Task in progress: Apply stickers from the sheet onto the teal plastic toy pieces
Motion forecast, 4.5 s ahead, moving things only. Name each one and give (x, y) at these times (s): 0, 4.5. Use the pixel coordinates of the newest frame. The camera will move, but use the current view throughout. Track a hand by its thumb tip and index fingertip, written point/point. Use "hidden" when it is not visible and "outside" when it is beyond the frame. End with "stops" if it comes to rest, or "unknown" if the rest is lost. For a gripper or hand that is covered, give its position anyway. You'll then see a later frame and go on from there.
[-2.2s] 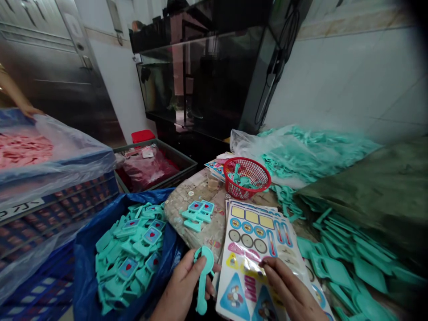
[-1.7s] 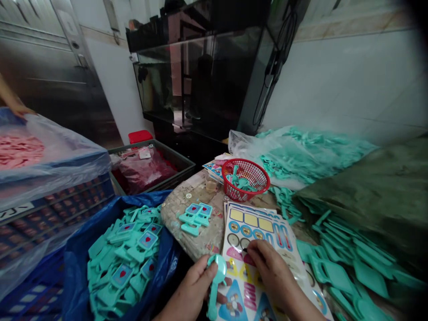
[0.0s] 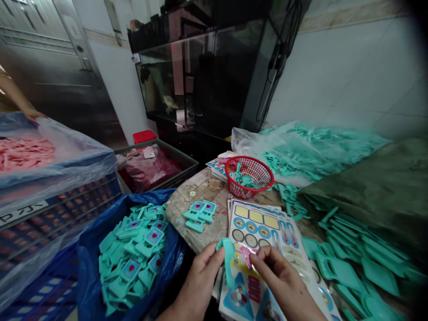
right hand: (251, 253)/(257, 264) (256, 285)/(251, 279)

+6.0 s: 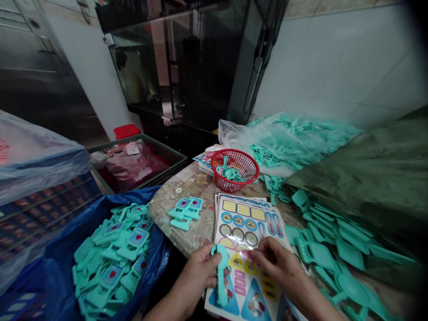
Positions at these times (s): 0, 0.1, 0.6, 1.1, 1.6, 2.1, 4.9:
teal round-headed toy piece: (221, 271) (221, 272) (226, 276) (226, 280) (225, 281) (225, 282) hidden
pink semicircle sticker: (244, 250) (249, 250) (226, 261) (223, 264) (222, 264) (221, 265) hidden
left hand: (225, 254)/(226, 253) (224, 253)/(226, 251) (221, 262)/(226, 251) (219, 266)/(224, 251) stops
right hand: (249, 251)/(258, 258) (255, 247)/(260, 258) (234, 259)/(239, 266) (230, 261)/(237, 266) (230, 261)/(238, 267) (229, 262)/(237, 270) unknown

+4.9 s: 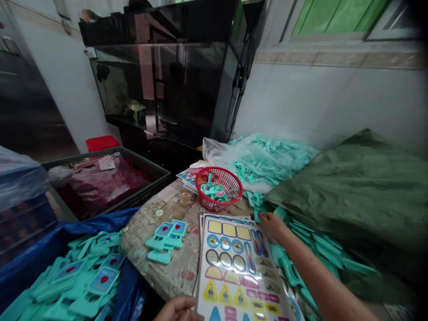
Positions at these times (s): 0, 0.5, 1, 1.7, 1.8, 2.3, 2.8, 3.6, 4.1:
pink semicircle sticker: (250, 282) (250, 282) (250, 282) (250, 282) (250, 282) (254, 284) (223, 308) (207, 311) (206, 311)

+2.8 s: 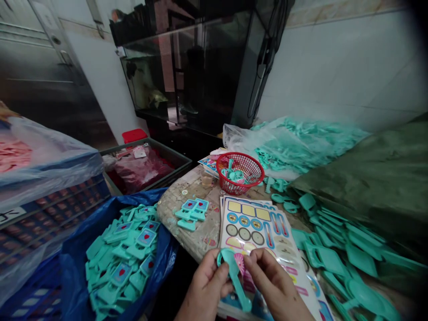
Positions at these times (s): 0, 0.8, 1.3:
pink semicircle sticker: (241, 262) (227, 262) (226, 262)
left hand: (231, 259)/(234, 251) (227, 267)/(229, 256) (227, 266)/(230, 255)
right hand: (246, 256)/(249, 270) (235, 257)/(242, 269) (234, 258)/(240, 268)

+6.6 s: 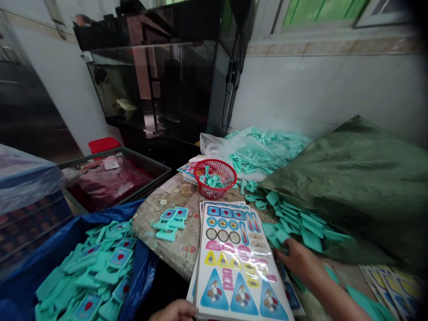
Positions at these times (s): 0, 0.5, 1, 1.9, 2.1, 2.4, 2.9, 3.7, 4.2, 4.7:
teal square toy monitor piece: (283, 238) (215, 264) (199, 259) (208, 245) (208, 245) (208, 245) (208, 244) (205, 260) (204, 263) (204, 266)
blue square heart sticker: (213, 211) (213, 211) (213, 211) (213, 211) (213, 211) (213, 210) (231, 193) (206, 251) (204, 253) (203, 254)
right hand: (278, 247)/(284, 250) (225, 276)/(219, 273) unknown

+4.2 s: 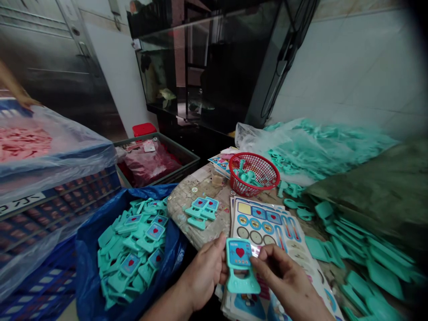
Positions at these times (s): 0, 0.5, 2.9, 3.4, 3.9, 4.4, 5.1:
teal square toy monitor piece: (323, 251) (323, 251) (323, 251) (320, 248) (298, 257) (246, 250) (247, 245)
left hand: (227, 233)/(246, 244) (237, 246)/(245, 246) unknown
right hand: (253, 256)/(260, 266) (252, 260)/(258, 269) (300, 278)/(289, 286) (326, 259)/(323, 262) (307, 256)/(307, 268) (276, 214)/(269, 214) (267, 217)/(271, 222)

